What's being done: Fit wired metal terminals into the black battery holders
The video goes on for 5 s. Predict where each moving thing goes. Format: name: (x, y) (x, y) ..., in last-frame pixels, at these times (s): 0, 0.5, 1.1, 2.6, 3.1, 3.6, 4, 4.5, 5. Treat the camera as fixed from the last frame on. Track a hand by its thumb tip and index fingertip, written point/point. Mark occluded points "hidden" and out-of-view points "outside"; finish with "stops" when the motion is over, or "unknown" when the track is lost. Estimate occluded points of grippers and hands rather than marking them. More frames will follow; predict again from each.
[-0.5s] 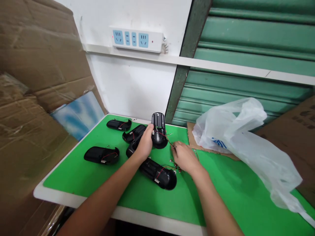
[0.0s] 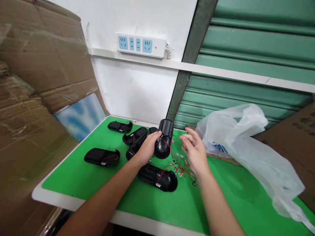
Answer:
black battery holder: (164, 138) (169, 148) (170, 148) (167, 144) stops
metal terminal with red wire: (183, 139) (185, 138) (187, 138) (175, 139) (171, 140) (172, 140) (170, 141) stops
left hand: (162, 131)/(168, 135) (171, 139)/(177, 146) (171, 139)/(177, 147) (165, 132)/(171, 136) unknown
right hand: (182, 136)/(184, 129) (188, 134)/(188, 132) (190, 135)/(194, 131) (177, 139)/(174, 141) (174, 141)/(170, 142) (174, 141)/(170, 142) (173, 142)/(169, 141) stops

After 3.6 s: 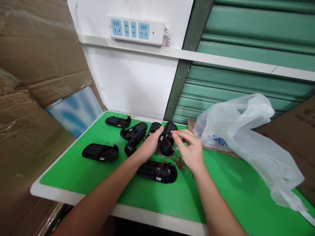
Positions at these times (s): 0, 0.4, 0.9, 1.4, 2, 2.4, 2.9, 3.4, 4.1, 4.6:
metal terminal with red wire: (171, 134) (170, 135) (170, 138) (169, 136) (171, 149) (170, 149) (170, 149) (170, 150) (172, 148) hidden
left hand: (165, 126)/(172, 132) (165, 133)/(168, 130) (164, 136)/(167, 134) (168, 135)/(168, 127) (171, 145)/(173, 126) (170, 144)/(172, 125) (169, 143)/(173, 127) (169, 144)/(173, 128) (170, 139)/(172, 126) (166, 131)/(168, 123)
right hand: (174, 135)/(170, 136) (173, 136)/(169, 136) (172, 138)/(168, 138) (173, 138)/(169, 136) (171, 147)/(172, 124) (170, 146)/(171, 125) (169, 145)/(170, 126) (169, 145)/(169, 126) (173, 148)/(174, 122) (168, 142)/(167, 131)

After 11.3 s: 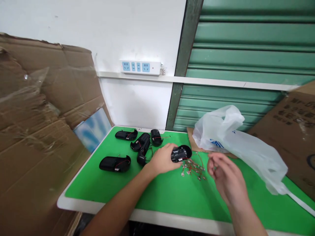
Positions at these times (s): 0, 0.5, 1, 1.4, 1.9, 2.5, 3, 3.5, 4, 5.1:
black battery holder: (179, 154) (167, 145) (177, 153) (174, 154) (172, 149) (171, 150) (171, 152) (172, 153) (172, 155) (173, 152)
left hand: (181, 164)/(178, 150) (174, 139)/(169, 137) (171, 142)/(180, 146) (177, 143)/(175, 137) (174, 141)/(172, 135) (172, 141)/(174, 140) (173, 143)/(176, 142) (174, 144)/(177, 143) (175, 145)/(179, 145) (174, 147)/(177, 140)
right hand: (213, 158)/(209, 159) (178, 142)/(174, 150) (187, 142)/(183, 144) (180, 141)/(181, 139) (177, 144)/(177, 142) (176, 149)/(176, 136) (177, 150)/(177, 134) (178, 150)/(176, 136) (179, 151)/(174, 137) (179, 149)/(174, 139)

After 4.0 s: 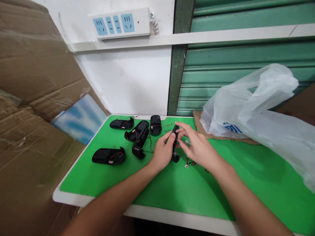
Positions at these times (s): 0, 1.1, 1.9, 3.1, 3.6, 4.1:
left hand: (176, 133)/(181, 133) (174, 135)/(179, 127) (173, 131)/(179, 127) (182, 140)/(179, 127) (175, 133)/(180, 123) (175, 131)/(176, 124)
right hand: (181, 140)/(174, 124) (181, 138)/(173, 126) (183, 134)/(181, 132) (178, 141)/(176, 126) (178, 139)/(177, 121) (178, 140)/(177, 142)

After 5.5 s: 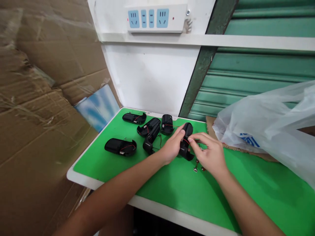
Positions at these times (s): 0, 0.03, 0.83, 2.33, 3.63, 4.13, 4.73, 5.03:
black battery holder: (186, 140) (186, 140) (186, 142) (192, 148) (189, 146) (188, 141) (186, 143) (185, 142)
left hand: (185, 129)/(187, 124) (185, 129)/(187, 125) (187, 133)/(188, 124) (197, 146)/(199, 130) (193, 144)/(193, 128) (194, 140)/(188, 123) (191, 142)/(194, 136) (188, 140)/(190, 135)
right hand: (190, 139)/(189, 141) (190, 139)/(189, 141) (190, 142)/(188, 143) (192, 147)/(193, 129) (195, 141)/(191, 123) (203, 134)/(201, 133) (199, 149)/(200, 151) (202, 141)/(202, 141)

